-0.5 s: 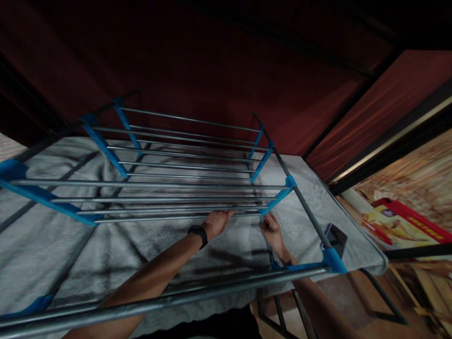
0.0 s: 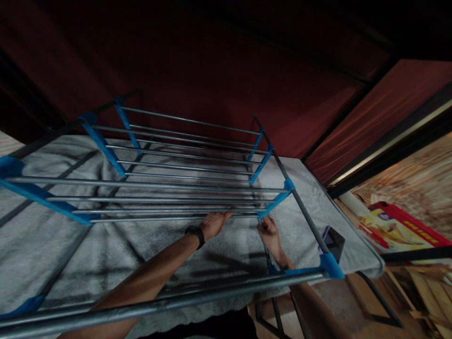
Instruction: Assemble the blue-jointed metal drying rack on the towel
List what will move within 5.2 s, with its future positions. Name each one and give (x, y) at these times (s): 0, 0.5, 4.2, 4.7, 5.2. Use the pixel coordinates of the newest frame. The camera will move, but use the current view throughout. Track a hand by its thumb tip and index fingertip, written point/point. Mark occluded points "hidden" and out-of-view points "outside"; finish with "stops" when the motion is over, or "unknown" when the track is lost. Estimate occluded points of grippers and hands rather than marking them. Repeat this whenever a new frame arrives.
metal drying rack with blue joints: (184, 198) (183, 197) (181, 199) (176, 199) (172, 210)

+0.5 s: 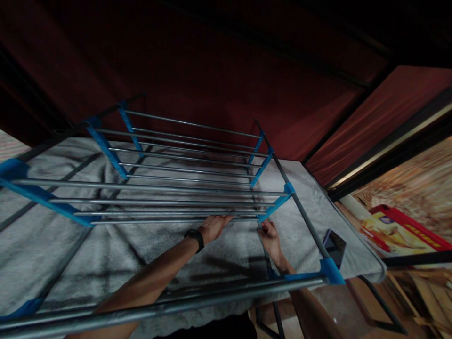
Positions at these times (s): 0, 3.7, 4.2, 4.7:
metal drying rack with blue joints: (185, 200) (183, 201) (179, 201) (175, 213)
right hand: (261, 231)/(259, 223) (259, 225)/(257, 221) (287, 250)/(282, 248) outside/(171, 330)

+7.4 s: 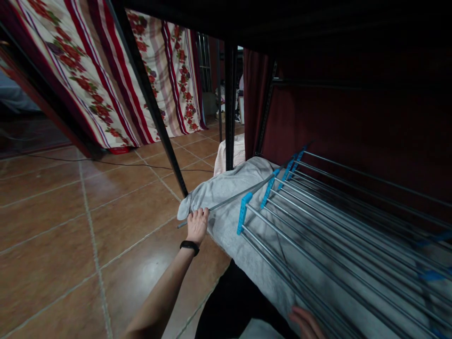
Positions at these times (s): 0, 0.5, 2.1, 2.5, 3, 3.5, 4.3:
metal drying rack with blue joints: hidden (335, 235) (342, 232) (342, 232) (342, 232) (342, 232) (350, 246)
gray metal rod: (227, 202) (212, 201) (407, 333) (354, 310) (343, 305) (382, 311) (323, 286)
left hand: (205, 215)/(207, 212) (190, 223)/(188, 223) unknown

